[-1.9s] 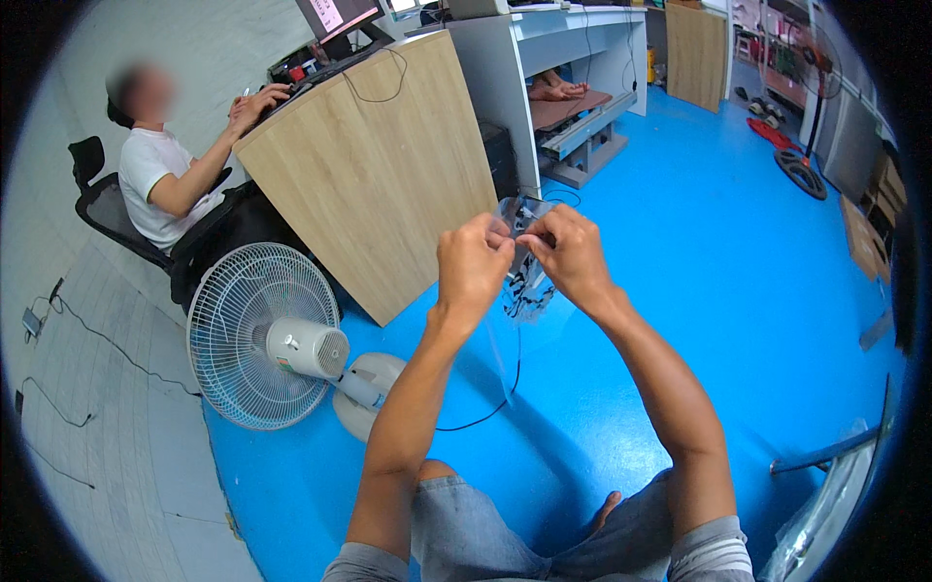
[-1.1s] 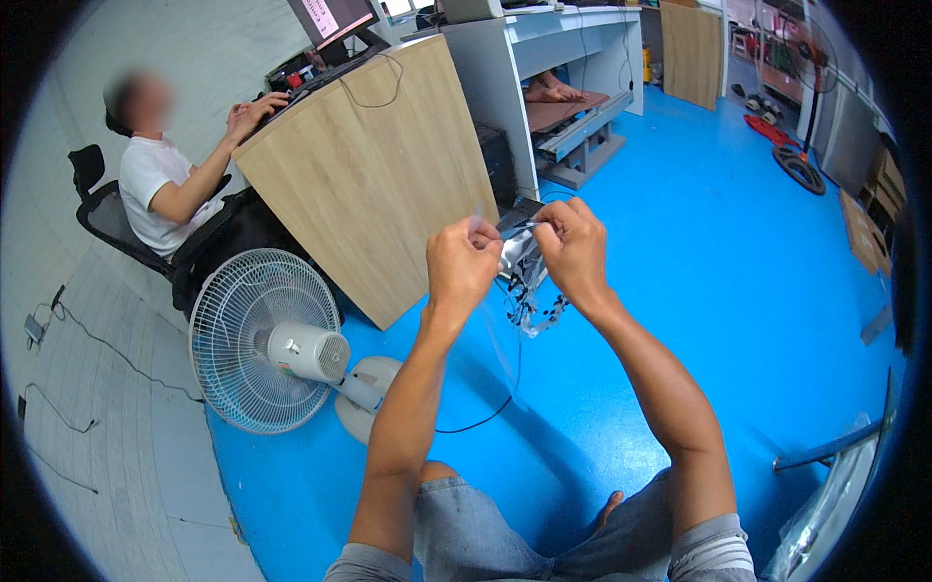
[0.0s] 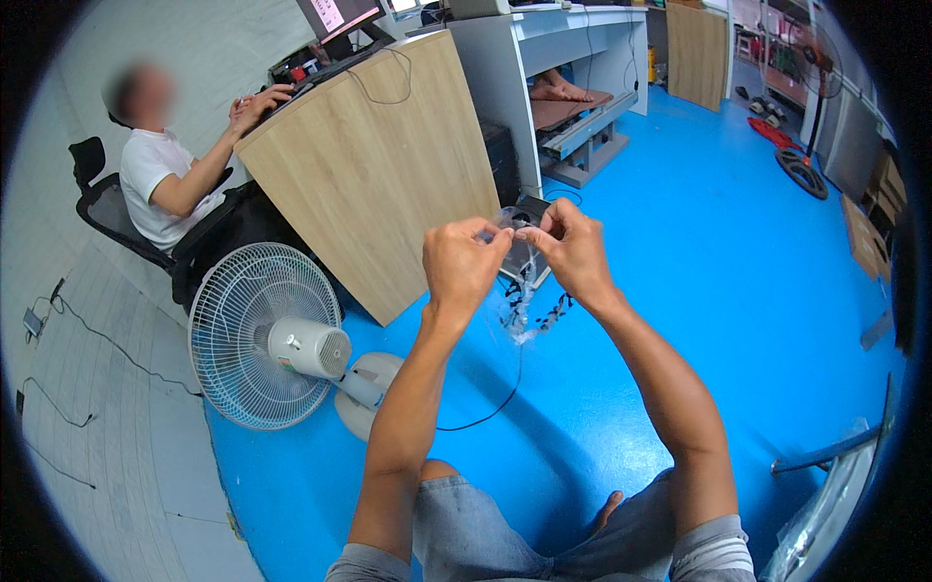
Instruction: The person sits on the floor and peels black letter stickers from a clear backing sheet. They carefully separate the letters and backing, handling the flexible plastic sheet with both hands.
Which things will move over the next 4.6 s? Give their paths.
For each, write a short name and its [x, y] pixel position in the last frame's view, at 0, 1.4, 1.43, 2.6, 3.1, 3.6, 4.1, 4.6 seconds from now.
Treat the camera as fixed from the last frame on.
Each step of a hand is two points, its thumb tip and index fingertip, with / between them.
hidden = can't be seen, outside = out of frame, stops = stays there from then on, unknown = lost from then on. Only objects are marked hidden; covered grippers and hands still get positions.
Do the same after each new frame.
clear plastic sheet: [502, 279] [500, 253] [498, 253] [501, 243] [503, 236] [499, 245] [495, 250] [500, 228]
crumpled film with black sticker scraps: [532, 291] [531, 273] [534, 273] [543, 273] [528, 271] [526, 277] [541, 273] [549, 256]
left hand: [507, 230]/[496, 234] [474, 208]/[471, 215] [478, 208]/[475, 215] [497, 216]/[500, 227] [491, 216]/[490, 217] [480, 216]/[478, 215] [479, 212]/[476, 211] [497, 228]/[491, 231]
right hand: [522, 234]/[547, 234] [566, 212]/[564, 203] [569, 210]/[567, 201] [555, 232]/[545, 220] [507, 255]/[556, 257] [522, 257]/[525, 269] [553, 220]/[547, 226] [528, 224]/[565, 236]

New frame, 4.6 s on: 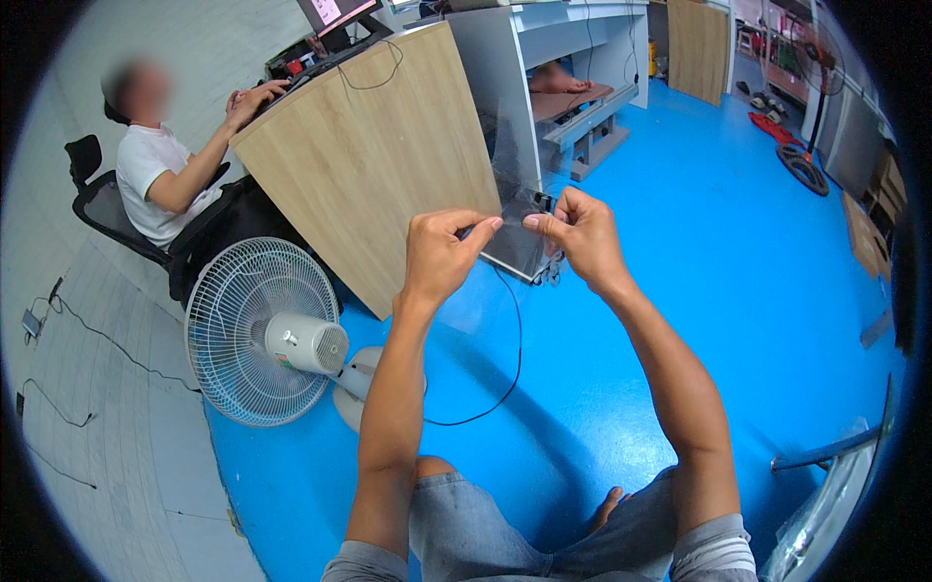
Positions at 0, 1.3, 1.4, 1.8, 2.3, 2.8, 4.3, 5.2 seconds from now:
clear plastic sheet: [498, 221] [467, 219] [472, 212] [470, 218] [471, 219] [473, 216] [472, 198] [463, 193]
crumpled film with black sticker scraps: [548, 250] [528, 234] [523, 238] [517, 247] [525, 239] [544, 239] [552, 226] [557, 220]
left hand: [495, 221]/[489, 224] [457, 205]/[449, 210] [453, 202]/[440, 206] [465, 206]/[442, 205] [454, 206]/[435, 212] [452, 204]/[430, 210] [435, 192]/[419, 205] [421, 190]/[406, 204]
right hand: [527, 217]/[564, 229] [549, 216]/[541, 193] [551, 235]/[525, 215] [502, 291]/[512, 261] [526, 279]/[526, 273] [566, 247]/[572, 241] [565, 201]/[570, 221] [574, 203]/[591, 211]

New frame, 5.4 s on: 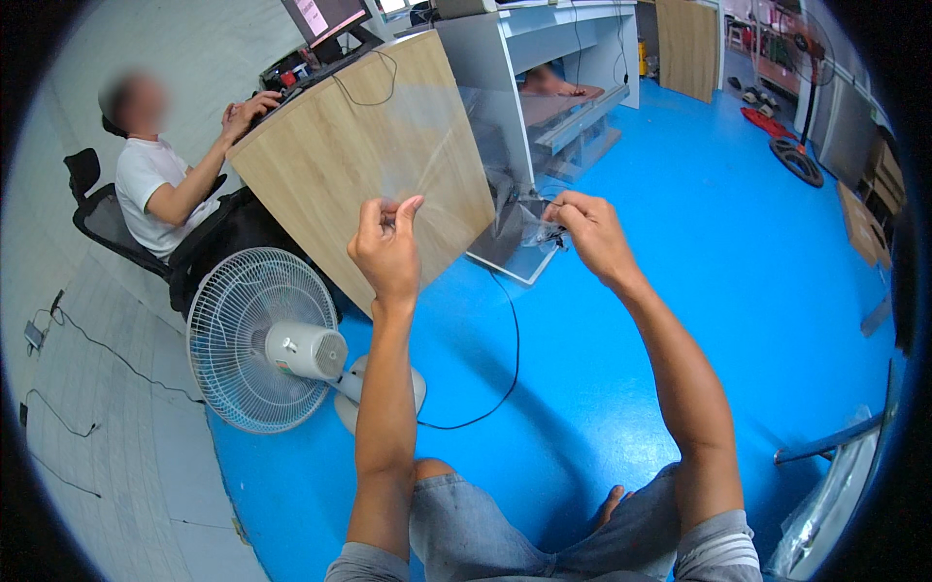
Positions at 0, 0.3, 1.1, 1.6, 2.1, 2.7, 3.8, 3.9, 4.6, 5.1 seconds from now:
clear plastic sheet: [457, 201] [471, 201] [470, 206] [473, 233] [478, 239] [479, 229] [491, 223] [492, 223] [464, 210] [531, 244]
crumpled film with black sticker scraps: [542, 224] [544, 215] [547, 217] [531, 234] [525, 228] [537, 215] [555, 217] [563, 216] [600, 193] [582, 219]
left hand: [416, 198]/[400, 212] [433, 199]/[417, 211] [437, 205]/[417, 209] [482, 224]/[412, 174] [471, 214]/[451, 218] [460, 210]/[439, 212] [459, 207]/[440, 210] [464, 207]/[443, 211] [430, 201]/[412, 203] [538, 224]/[520, 219]
right hand: [553, 216]/[551, 220] [517, 238]/[562, 237] [551, 219]/[567, 216] [541, 229]/[543, 221] [515, 246]/[530, 234] [546, 217]/[554, 219] [558, 217]/[581, 224] [563, 215]/[586, 222] [603, 194]/[595, 179] [590, 212]/[601, 207]

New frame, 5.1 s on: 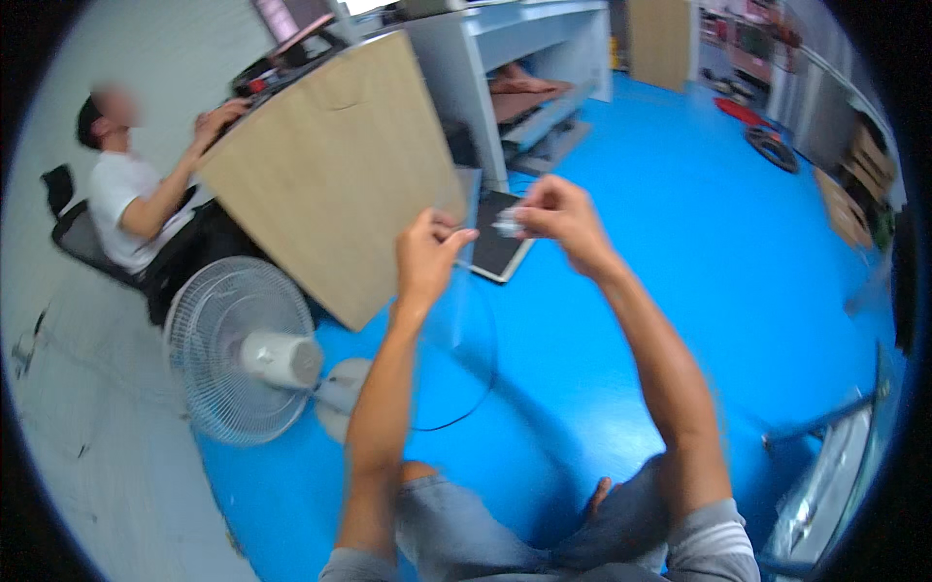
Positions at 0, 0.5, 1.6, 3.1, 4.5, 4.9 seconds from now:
clear plastic sheet: [460, 255] hidden [433, 251] [362, 244] [407, 183] [409, 180]
crumpled film with black sticker scraps: [508, 223] [388, 229] [497, 196] [507, 203] hidden hidden
left hand: [465, 234]/[446, 230] [380, 232]/[373, 239] [413, 245]/[405, 242] [283, 228]/[281, 231] [304, 233]/[302, 225] [292, 233]/[290, 224]
right hand: [516, 215]/[527, 208] [399, 231]/[394, 230] [493, 185]/[502, 187] [498, 197]/[498, 199] [509, 163]/[507, 157] [507, 159]/[505, 159]

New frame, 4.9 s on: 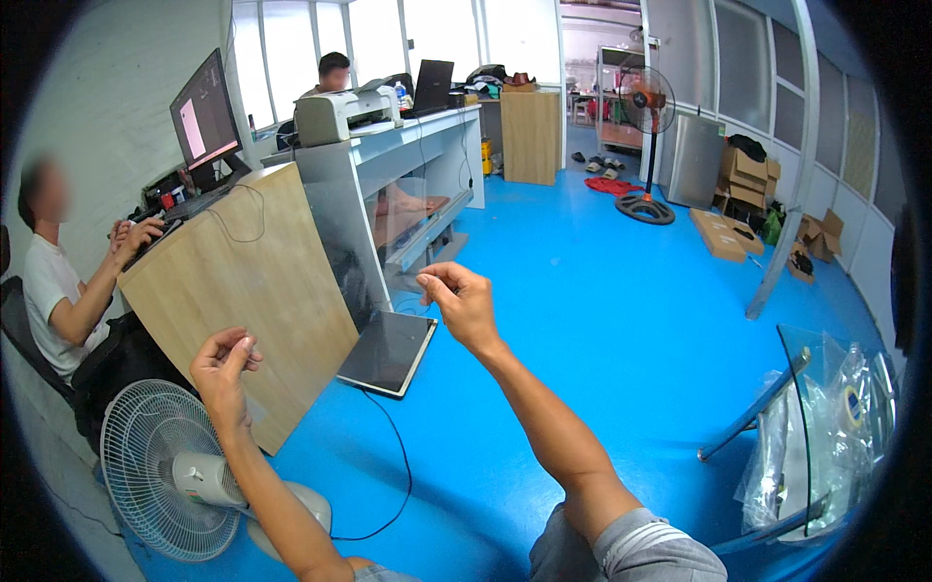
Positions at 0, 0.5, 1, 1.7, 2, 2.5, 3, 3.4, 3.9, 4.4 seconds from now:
clear plastic sheet: [342, 298] [348, 303] [334, 336] [320, 331] [313, 330] [313, 333] [289, 324] [313, 317] [322, 309] [310, 286]
crumpled film with black sticker scraps: hidden hidden [443, 277] [422, 291] [426, 294] [429, 294] [444, 307] hidden hidden hidden
left hand: [245, 338]/[242, 330] [252, 340]/[249, 330] [255, 338]/[253, 329] [234, 338]/[230, 329] [232, 337]/[229, 329] [233, 337]/[230, 329] [237, 335]/[239, 327] [249, 336]/[249, 326] [243, 331]/[242, 329] [214, 337]/[212, 333]
right hand: [422, 278]/[420, 277] [445, 263]/[445, 286] [439, 275]/[438, 269] [428, 286]/[412, 279] [424, 288]/[416, 285] [424, 285]/[421, 290] [435, 286]/[430, 287] [412, 301]/[409, 306] [427, 277]/[423, 280] [463, 255]/[450, 260]

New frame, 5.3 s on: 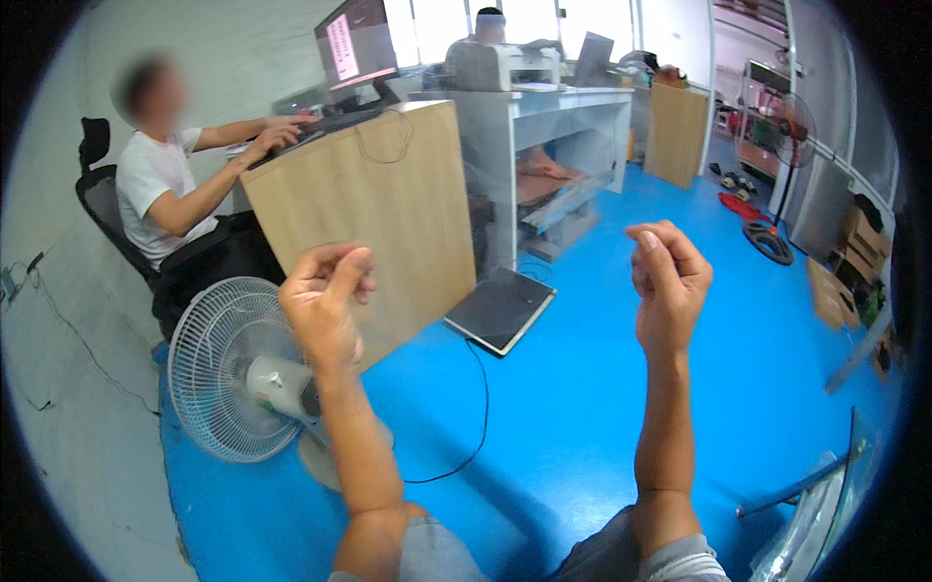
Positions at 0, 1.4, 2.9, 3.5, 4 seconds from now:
clear plastic sheet: [502, 226] [523, 213] [474, 232] [487, 245] [495, 228]
left hand: [367, 250]/[363, 247] [421, 252]/[452, 236] [491, 305]/[420, 195] [504, 339]/[442, 192] [501, 335]/[438, 194]
right hand: [647, 235]/[632, 235] [628, 241]/[623, 243] [602, 263]/[601, 249] [596, 265]/[593, 254] [592, 267]/[590, 255]

